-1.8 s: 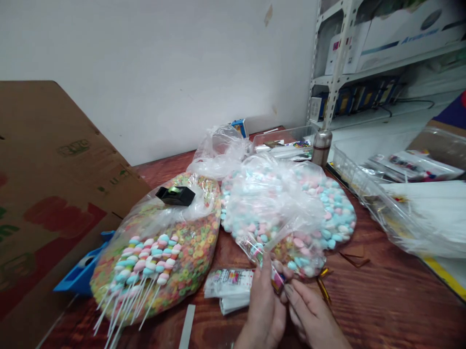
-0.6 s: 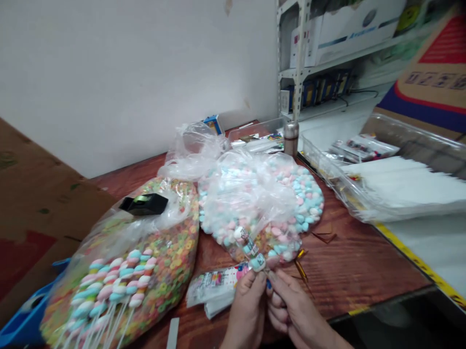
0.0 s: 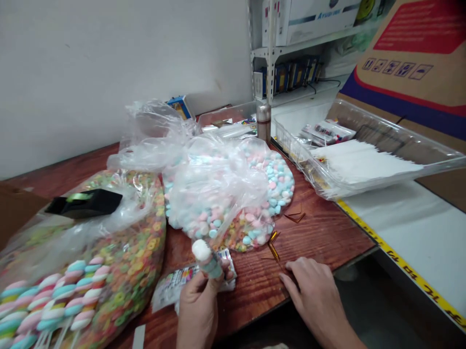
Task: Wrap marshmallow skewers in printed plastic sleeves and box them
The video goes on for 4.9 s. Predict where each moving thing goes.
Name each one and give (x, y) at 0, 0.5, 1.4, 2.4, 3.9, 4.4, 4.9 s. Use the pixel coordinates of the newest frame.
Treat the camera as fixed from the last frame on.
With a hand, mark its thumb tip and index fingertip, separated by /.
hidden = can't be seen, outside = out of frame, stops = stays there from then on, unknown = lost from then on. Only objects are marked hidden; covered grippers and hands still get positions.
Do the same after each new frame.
marshmallow skewer in printed sleeve: (208, 262) (246, 265) (247, 245) (256, 243) hidden hidden hidden
stack of printed plastic sleeves: (178, 286) (178, 286) (178, 286) (178, 286) (178, 286) (178, 286) (189, 303)
gold twist tie: (282, 269) (278, 262) (244, 268) (250, 269) hidden hidden hidden
left hand: (221, 269)/(222, 265) (223, 286)/(234, 272) (241, 265)/(244, 267) (248, 272)/(252, 260) outside unknown
right hand: (288, 272)/(287, 274) (283, 267)/(282, 271) (248, 272)/(249, 284) (254, 268)/(252, 270) unknown

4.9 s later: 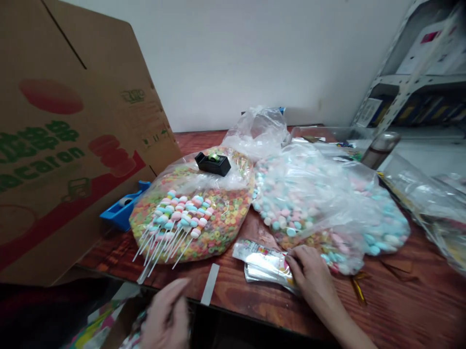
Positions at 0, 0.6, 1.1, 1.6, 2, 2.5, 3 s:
stack of printed plastic sleeves: (268, 265) (279, 267) (286, 266) (285, 264) (288, 266) (274, 264) (274, 264)
printed plastic sleeve: hidden hidden hidden hidden (289, 263) (332, 278) (325, 298)
left hand: (182, 301)/(186, 284) (277, 286)/(276, 242) (267, 268)/(264, 245) (283, 274)/(286, 251) (277, 272)/(276, 251) (316, 262)/(314, 261) (324, 281)/(307, 278)
right hand: (288, 256)/(289, 262) (297, 283)/(291, 262) (295, 283)/(306, 252) (304, 269)/(297, 269) (351, 272)/(336, 259) (360, 304)/(363, 268) (351, 300)/(344, 325)

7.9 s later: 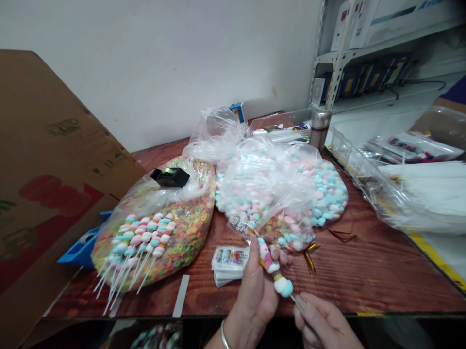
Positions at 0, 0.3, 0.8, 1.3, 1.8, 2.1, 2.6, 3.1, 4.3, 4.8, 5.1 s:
printed plastic sleeve: (251, 240) (255, 241) (252, 247) (253, 247) (261, 249) (262, 243) (264, 244) (263, 241) hidden hidden (272, 222)
pastel marshmallow skewer: (275, 273) (273, 268) (270, 268) (267, 261) (265, 254) (263, 245) (265, 245) (264, 243) hidden hidden (271, 223)
gold twist tie: hidden hidden hidden hidden hidden hidden hidden hidden (340, 227) (344, 225) (311, 222)
left hand: (255, 236)/(271, 241) (259, 237)/(266, 233) (254, 232)/(257, 237) (253, 232)/(257, 229) (266, 239)/(272, 242) (273, 247)/(286, 255) (289, 262)/(294, 256) (286, 263)/(289, 256) unknown
right hand: (296, 297)/(297, 327) (294, 288)/(297, 319) (288, 302)/(285, 304) (288, 291)/(283, 287) (283, 282)/(278, 282) (280, 276)/(272, 274) (291, 264)/(285, 275) (287, 267)/(282, 275) (357, 223)/(345, 223) (360, 222)/(351, 227) (325, 239)/(320, 241)

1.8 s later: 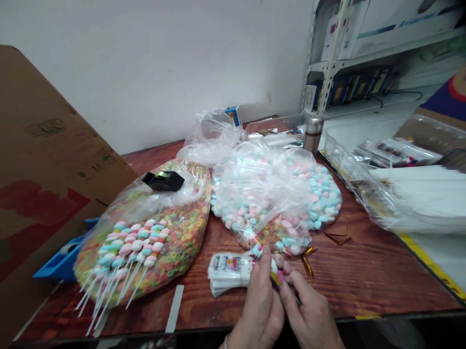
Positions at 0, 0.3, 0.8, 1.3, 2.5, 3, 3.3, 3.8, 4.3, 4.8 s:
printed plastic sleeve: (261, 256) (261, 250) (263, 250) (263, 248) hidden hidden (272, 227) (265, 234) (266, 239) (268, 239)
pastel marshmallow skewer: (265, 261) (263, 252) (265, 252) (264, 250) hidden hidden (271, 228) (264, 236) (265, 241) (266, 241)
gold twist tie: hidden hidden hidden hidden (338, 231) (341, 228) (310, 227) (255, 249) hidden hidden
left hand: (266, 245)/(272, 248) (274, 254)/(286, 261) (290, 269)/(294, 262) (288, 269)/(290, 262) unknown
right hand: (284, 289)/(279, 290) (280, 283)/(273, 282) (292, 271)/(285, 282) (288, 274)/(283, 282) (354, 227)/(342, 226) (356, 225)/(348, 231) (325, 244)/(320, 245) (269, 258)/(270, 271) (337, 258)/(327, 256) (328, 258)/(329, 263)

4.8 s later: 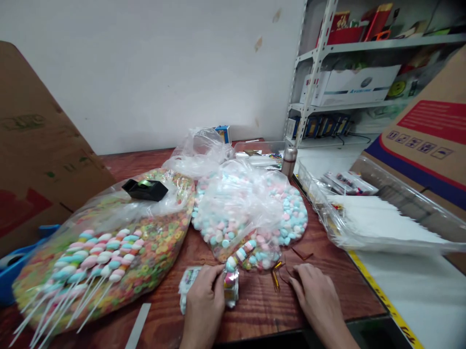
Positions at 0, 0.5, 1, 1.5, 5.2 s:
stack of printed plastic sleeves: (193, 286) (193, 286) (193, 286) (193, 286) (215, 291)
printed plastic sleeve: (242, 253) (235, 265) (223, 262) (215, 258) hidden
pastel marshmallow skewer: (240, 255) (234, 266) (222, 265) (213, 261) hidden
gold twist tie: (285, 272) (222, 290) (214, 288) (207, 285) hidden
left hand: (224, 274)/(228, 270) (212, 289)/(222, 290) (207, 289)/(212, 287) (204, 290)/(211, 281) (218, 299)/(217, 272)
right hand: (293, 273)/(294, 278) (227, 301)/(228, 308) (218, 292)/(220, 300) (211, 287)/(212, 297) (252, 293)/(246, 292)

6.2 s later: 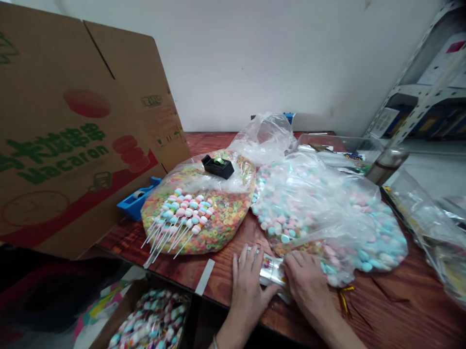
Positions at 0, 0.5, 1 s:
stack of printed plastic sleeves: (270, 269) (255, 264) (255, 264)
printed plastic sleeve: (272, 267) (297, 264) (279, 262)
left hand: (275, 285)/(264, 250) (289, 273)/(298, 262) (279, 263)/(277, 260)
right hand: (289, 263)/(287, 269) (325, 290)/(311, 284) (295, 267)/(289, 270)

